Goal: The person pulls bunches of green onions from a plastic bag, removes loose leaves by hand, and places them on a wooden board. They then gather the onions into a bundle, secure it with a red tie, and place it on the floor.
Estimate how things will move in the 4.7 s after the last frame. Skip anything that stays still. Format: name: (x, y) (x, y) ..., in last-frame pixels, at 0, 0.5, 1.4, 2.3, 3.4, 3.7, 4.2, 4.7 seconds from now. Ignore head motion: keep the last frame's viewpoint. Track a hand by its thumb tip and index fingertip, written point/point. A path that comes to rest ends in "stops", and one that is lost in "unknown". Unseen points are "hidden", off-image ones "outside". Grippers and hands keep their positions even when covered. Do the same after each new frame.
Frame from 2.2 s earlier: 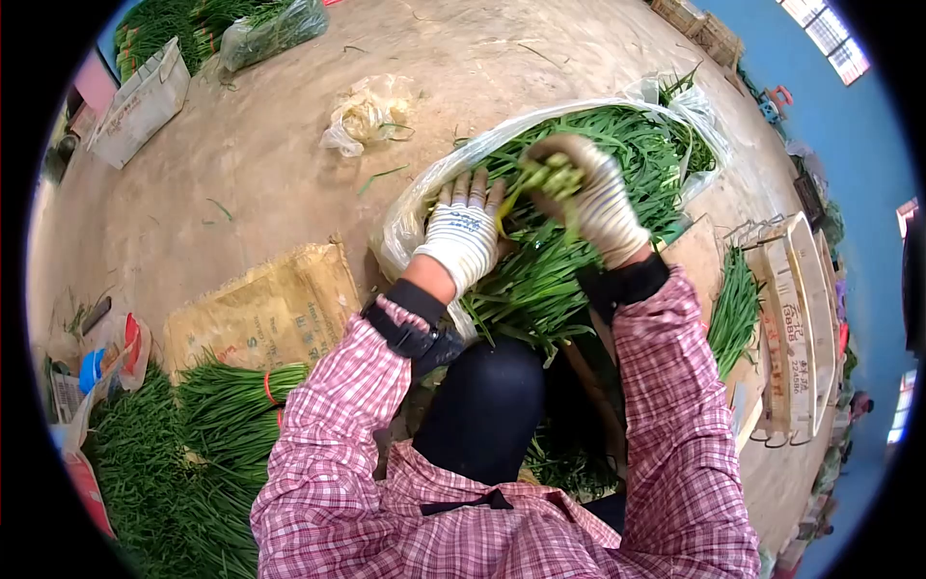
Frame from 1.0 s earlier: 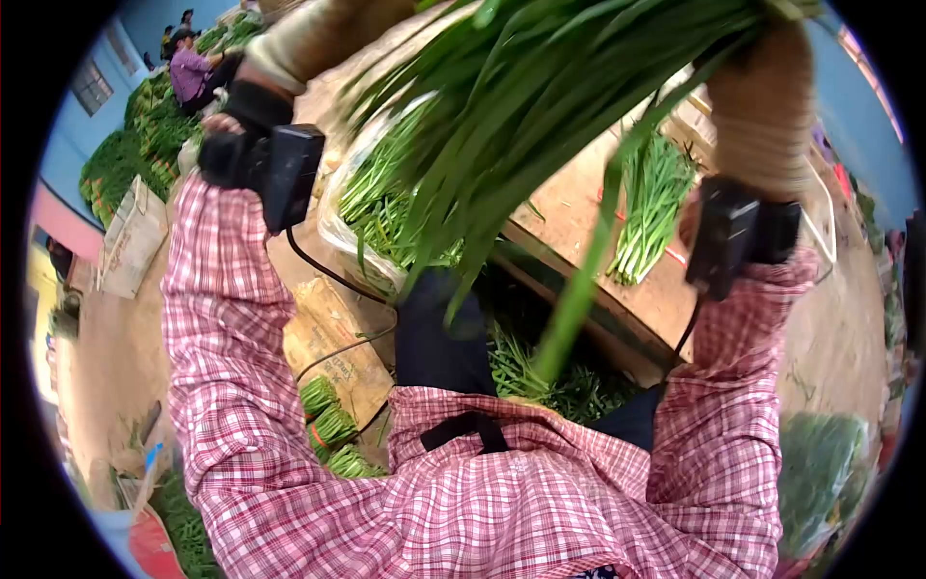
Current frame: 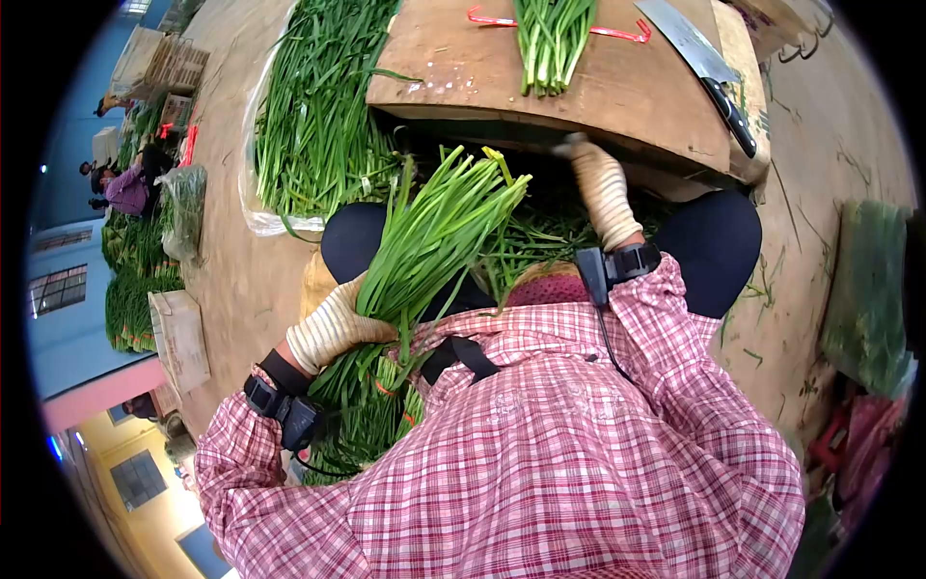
bunch of green onions: (417, 261) (434, 256) (432, 258) (446, 249) (440, 253) (428, 241) (444, 236) (446, 239)
left hand: (399, 333)/(405, 271) (393, 326)/(399, 243) (359, 289)/(409, 226) (387, 294)/(412, 222) (383, 311)/(402, 264) (377, 314)/(391, 269) (401, 314)/(416, 263) (397, 316)/(410, 268)
right hand: (561, 138)/(554, 146) (527, 185)/(536, 184) (501, 201)/(500, 192) (547, 191)/(539, 188) (540, 187)/(524, 189) (570, 165)/(564, 154) (530, 197)/(532, 184) (578, 162)/(573, 139)

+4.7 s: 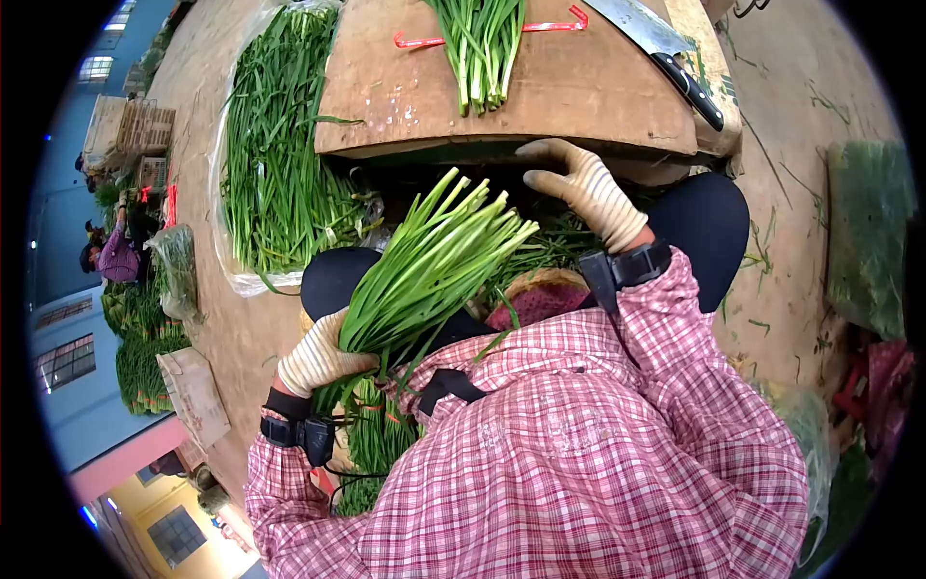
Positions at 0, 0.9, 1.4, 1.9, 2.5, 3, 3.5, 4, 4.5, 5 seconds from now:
bunch of green onions: (412, 278) (406, 287) (413, 286) (388, 272) (381, 284) (419, 309) (390, 306) (376, 307) (393, 284) (381, 288)
left hand: (378, 362)/(384, 312) (368, 369)/(372, 323) (382, 363)/(388, 314) (362, 363)/(372, 313) (355, 369)/(358, 323) (357, 361)/(378, 290) (336, 361)/(348, 298) (342, 386)/(342, 320) (366, 366)/(364, 324) (357, 374)/(356, 327)
right hand: (529, 177)/(522, 152) (536, 182)/(539, 178) (500, 216)/(494, 199) (467, 254)/(458, 261) (519, 201)/(515, 195) (496, 192)/(468, 158) (577, 184)/(572, 175) (571, 196)/(573, 190) (508, 195)/(498, 188) (554, 172)/(567, 174)

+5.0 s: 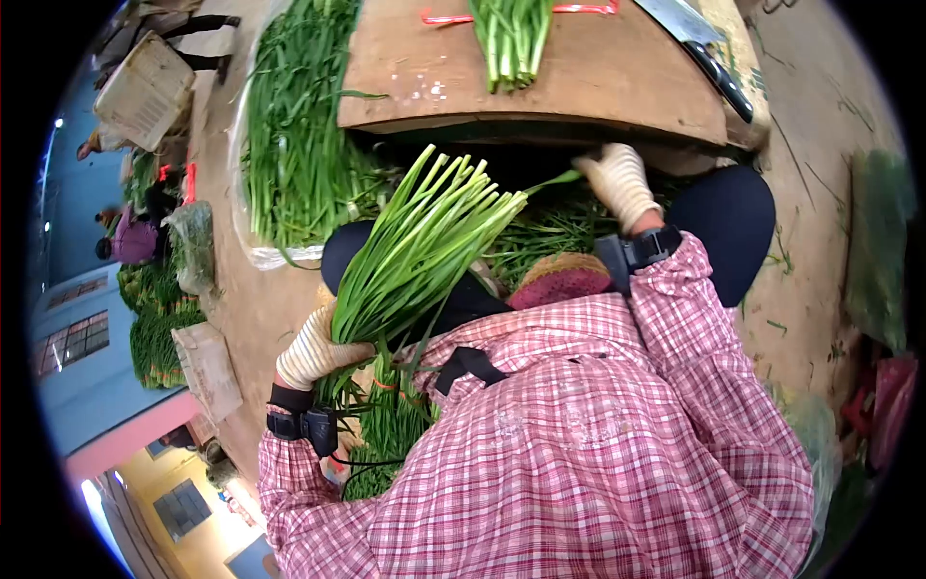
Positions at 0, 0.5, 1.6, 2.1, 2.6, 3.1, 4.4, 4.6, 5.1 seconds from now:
bunch of green onions: (402, 263) (398, 275) (402, 54) (410, 235) (376, 259) (257, 93) (381, 110) (398, 100) (408, 105)
left hand: (374, 350)/(376, 302) (370, 358)/(374, 311) (413, 226)/(418, 127) (393, 310)/(408, 233) (361, 350)/(367, 290) (327, 212)/(316, 119) (385, 146)/(470, 107) (433, 145)/(470, 118) (464, 159)/(475, 137)
right hand: (582, 154)/(595, 158) (459, 164)/(457, 161) unknown

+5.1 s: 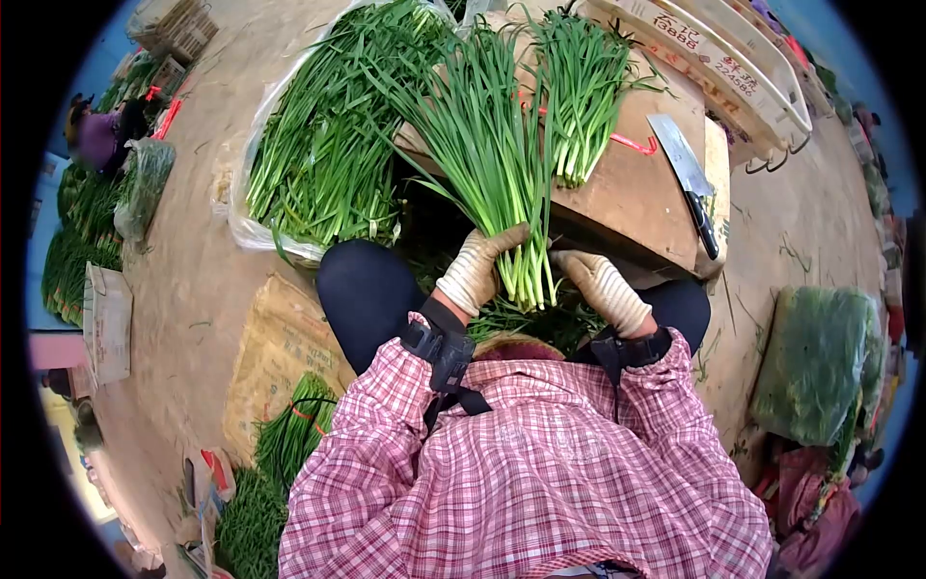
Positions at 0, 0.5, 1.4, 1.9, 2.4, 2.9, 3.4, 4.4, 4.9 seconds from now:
bunch of green onions: (492, 159) (488, 166) (532, 21) (450, 51) (505, 50) (602, 103) (602, 111) (522, 50) (522, 50)
bunch of green onions: hidden hidden hidden hidden hidden hidden hidden (280, 125) (289, 148)
clear plastic bag of green onions: (326, 142) (326, 142) (326, 142) (326, 142) (326, 142) (326, 142) (326, 142) (357, 148) (346, 146)
left hand: (523, 224)/(530, 210) (518, 233)/(528, 215) (536, 104)/(531, 73) (529, 126)/(520, 101) (584, 118)/(584, 92) (627, 80)/(590, 67) (632, 142)/(638, 128) (238, 214)/(221, 200) (228, 216)/(213, 208)
right hand: (563, 259)/(554, 256) (548, 295)/(550, 301) (546, 50)/(528, 23) (504, 91)/(497, 54) (544, 176)/(565, 139) (605, 133)/(597, 141) (626, 157)/(623, 156) (283, 172)/(249, 166) (284, 187)/(266, 183)

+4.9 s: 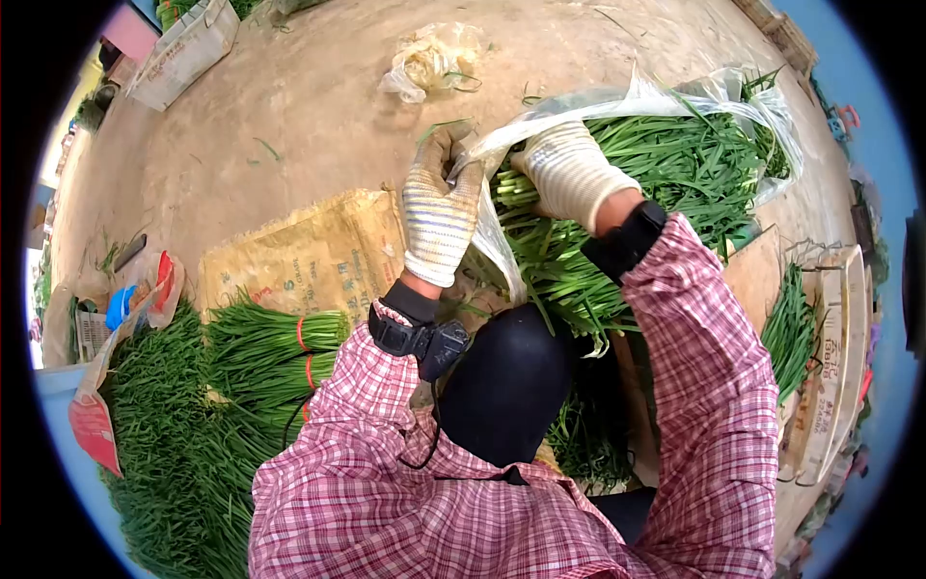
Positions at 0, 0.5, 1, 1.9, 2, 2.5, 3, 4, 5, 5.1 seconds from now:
bunch of green onions: (593, 166) (621, 144) (631, 148) (775, 112) (838, 138) hidden (701, 451) (591, 480) (597, 477) (600, 478)
clear plastic bag of green onions: (608, 203) (626, 211) (621, 206) (752, 469) stops
left hand: (480, 160)/(469, 127) (536, 167)/(518, 125) (552, 157)/(551, 151) (582, 248)/(567, 152) (582, 247)/(569, 152) unknown
right hand: (548, 191)/(530, 159) (586, 156)/(579, 107) (598, 151)/(594, 110) (824, 105)/(822, 70) unknown

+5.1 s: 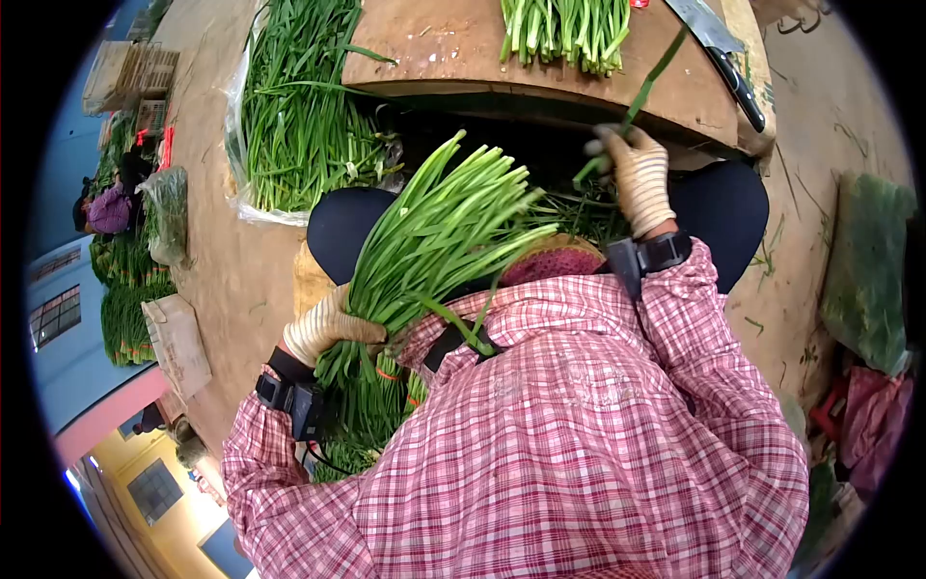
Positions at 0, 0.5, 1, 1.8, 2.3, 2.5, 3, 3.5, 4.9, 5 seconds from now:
bunch of green onions: (417, 253) (414, 241) (416, 228) (399, 226) (390, 204) (381, 214) (371, 203) (397, 198) outside outside
left hand: (383, 333)/(397, 287) (385, 319)/(397, 272) (397, 309)/(408, 264) (378, 309)/(389, 260) (364, 308)/(374, 255) (359, 306)/(368, 255) (353, 291)/(360, 249) (381, 298)/(383, 236) (323, 133)/(312, 117) (304, 167)/(289, 139)
right hand: (606, 131)/(595, 133) (573, 146)/(570, 152) (523, 178)/(525, 165) (539, 163)/(555, 148) (474, 178)/(496, 165) (563, 150)/(572, 143) (558, 145)/(574, 146) (562, 125)/(477, 108) unknown

